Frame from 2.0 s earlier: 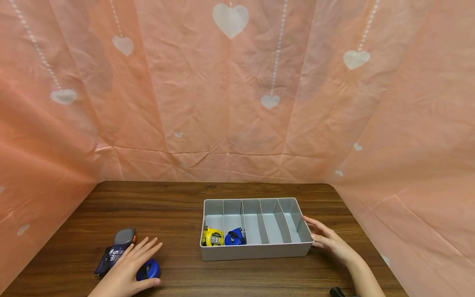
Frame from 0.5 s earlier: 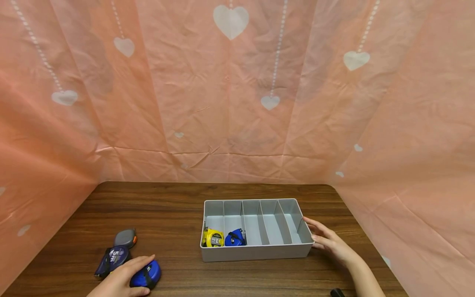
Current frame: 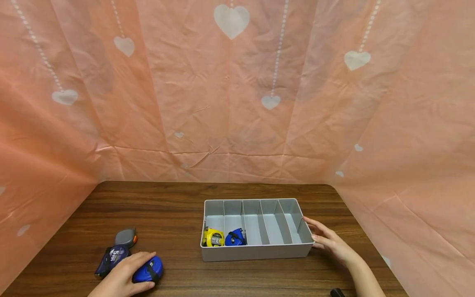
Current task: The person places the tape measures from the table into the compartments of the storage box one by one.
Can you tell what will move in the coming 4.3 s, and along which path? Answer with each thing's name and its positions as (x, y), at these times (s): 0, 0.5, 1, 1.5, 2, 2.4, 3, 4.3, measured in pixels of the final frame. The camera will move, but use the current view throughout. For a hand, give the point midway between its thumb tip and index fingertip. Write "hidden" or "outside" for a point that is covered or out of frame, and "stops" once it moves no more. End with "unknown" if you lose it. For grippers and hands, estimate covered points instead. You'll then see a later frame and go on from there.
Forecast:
bright blue tape measure with black strap: (148, 270) (151, 265) (156, 259) (161, 254) (165, 247) (169, 243) (178, 238) (203, 231)
left hand: (160, 268) (163, 263) (169, 257) (173, 252) (177, 246) (181, 242) (191, 238) (214, 231)

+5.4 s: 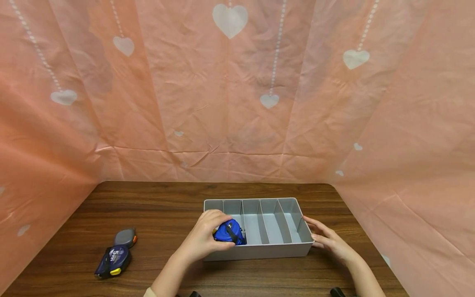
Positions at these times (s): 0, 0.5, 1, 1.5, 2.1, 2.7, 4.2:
bright blue tape measure with black strap: (227, 231) (235, 230) (243, 229) (249, 230) (254, 231) (254, 237) (255, 234)
left hand: (238, 232) (246, 231) (253, 230) (260, 232) (264, 231) (266, 239) (255, 233)

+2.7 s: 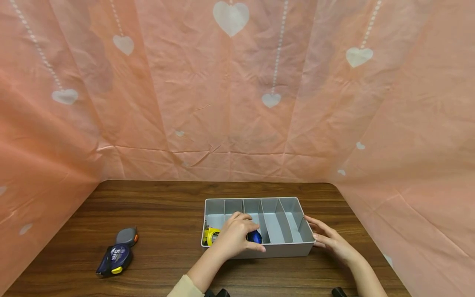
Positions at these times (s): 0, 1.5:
left hand: (267, 239) (256, 233)

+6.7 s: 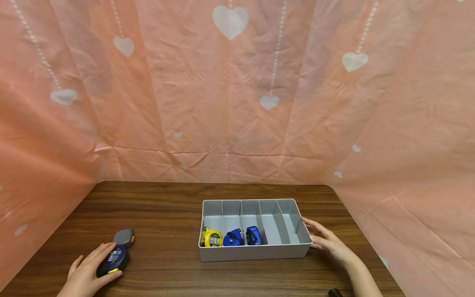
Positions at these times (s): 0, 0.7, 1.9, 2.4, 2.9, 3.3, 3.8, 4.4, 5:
navy 5m tape measure with yellow button: (113, 260) (112, 260) (114, 260) (122, 255) (133, 249) (144, 244) (154, 237) (171, 230) (191, 226)
left hand: (124, 258) (124, 261) (127, 260) (133, 256) (144, 249) (154, 245) (164, 238) (181, 233) (200, 228)

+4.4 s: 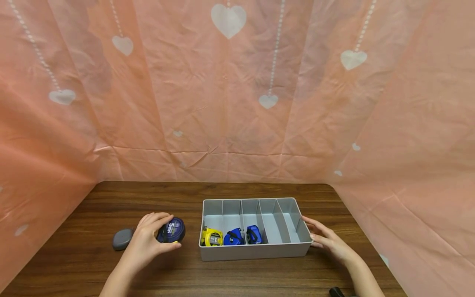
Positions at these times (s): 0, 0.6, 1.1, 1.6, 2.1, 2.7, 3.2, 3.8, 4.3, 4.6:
navy 5m tape measure with yellow button: (171, 230) (191, 226) (205, 226) (217, 227) (232, 226) (249, 226) (260, 227) (271, 226) (276, 229) (277, 229)
left hand: (182, 232) (200, 228) (214, 228) (228, 230) (242, 230) (259, 229) (270, 229) (282, 229) (285, 232) (286, 231)

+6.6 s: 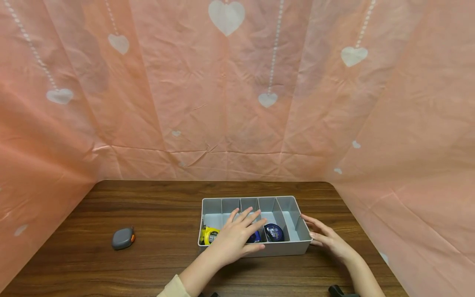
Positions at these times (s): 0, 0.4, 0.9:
left hand: (270, 233) (258, 231) (238, 229)

